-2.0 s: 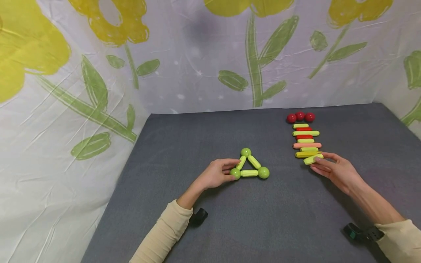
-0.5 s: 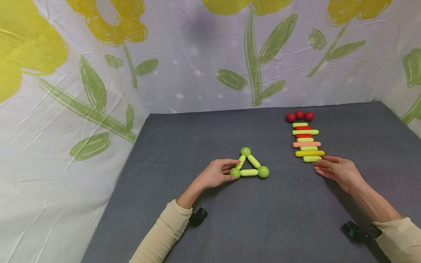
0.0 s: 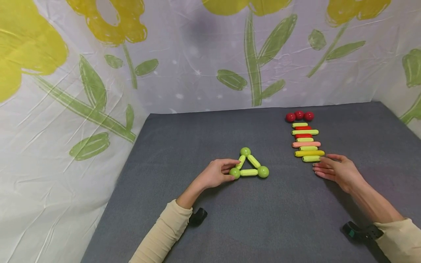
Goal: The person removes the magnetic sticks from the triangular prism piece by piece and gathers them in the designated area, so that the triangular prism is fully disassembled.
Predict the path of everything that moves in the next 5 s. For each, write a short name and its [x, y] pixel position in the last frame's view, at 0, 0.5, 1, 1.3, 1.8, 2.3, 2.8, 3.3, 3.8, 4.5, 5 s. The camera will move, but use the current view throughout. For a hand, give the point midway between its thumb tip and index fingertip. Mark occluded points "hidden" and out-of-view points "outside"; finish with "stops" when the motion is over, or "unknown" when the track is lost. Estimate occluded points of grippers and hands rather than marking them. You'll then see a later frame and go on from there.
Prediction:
green magnetic ball: [263, 172] [263, 172] [263, 172] [263, 173] [260, 170] [260, 171] [261, 170] [264, 166] [265, 163] [284, 148] [300, 136]
right hand: [316, 155] [288, 161] [262, 165] [255, 167] [252, 167] [252, 167] [252, 166] [252, 163] [258, 159] [278, 145] [296, 134]

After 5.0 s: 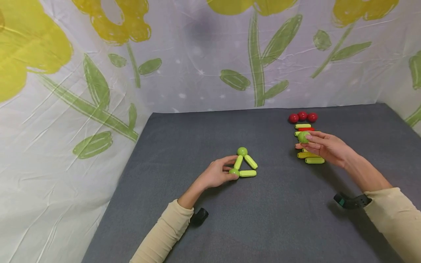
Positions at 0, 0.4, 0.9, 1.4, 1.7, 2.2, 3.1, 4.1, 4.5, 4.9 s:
green magnetic ball: [304, 137] [316, 129] [325, 122] [325, 123] [325, 121] [323, 120] stops
right hand: [299, 135] [309, 129] [316, 118] [317, 119] [319, 118] [315, 116] [318, 114] [321, 112] [306, 119] [289, 131]

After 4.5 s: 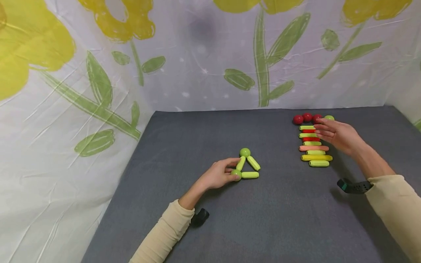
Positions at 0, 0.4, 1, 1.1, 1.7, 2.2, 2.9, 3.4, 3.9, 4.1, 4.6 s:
short light green magnetic stick: [253, 163] [253, 163] [253, 163] [253, 163] [253, 163] [253, 163] [252, 162] [255, 164] [264, 159] [270, 159] [284, 162]
right hand: [311, 121] [294, 133] [272, 148] [268, 150] [254, 152] [249, 154] [245, 159] [246, 161] [256, 155] [262, 155] [278, 156]

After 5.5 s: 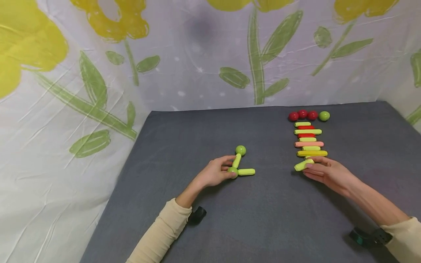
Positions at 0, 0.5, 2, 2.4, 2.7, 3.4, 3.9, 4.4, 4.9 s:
short light green magnetic stick: [304, 164] [314, 166] [317, 164] stops
right hand: [301, 160] [312, 164] [317, 162] [319, 155] [310, 154] [267, 160] [250, 162] [240, 168] [237, 172]

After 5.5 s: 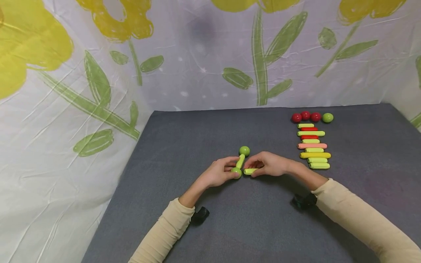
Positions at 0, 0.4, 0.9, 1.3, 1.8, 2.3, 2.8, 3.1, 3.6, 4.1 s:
short light green magnetic stick: [252, 172] [258, 166] [275, 162] [289, 162] [304, 162] [317, 168] [322, 172] stops
right hand: [242, 172] [248, 163] [266, 157] [282, 156] [301, 157] [316, 163] [319, 170] [321, 170] [324, 169] [324, 167]

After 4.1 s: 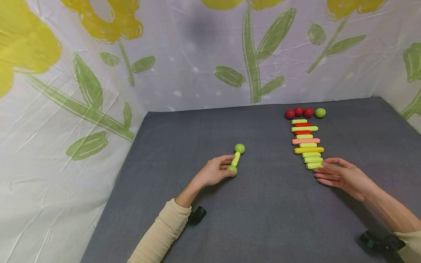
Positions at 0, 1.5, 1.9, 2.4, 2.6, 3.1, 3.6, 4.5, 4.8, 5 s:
right hand: [317, 162] [258, 151] [244, 148] [238, 148] [236, 147] [236, 146] [235, 148] [237, 146] stops

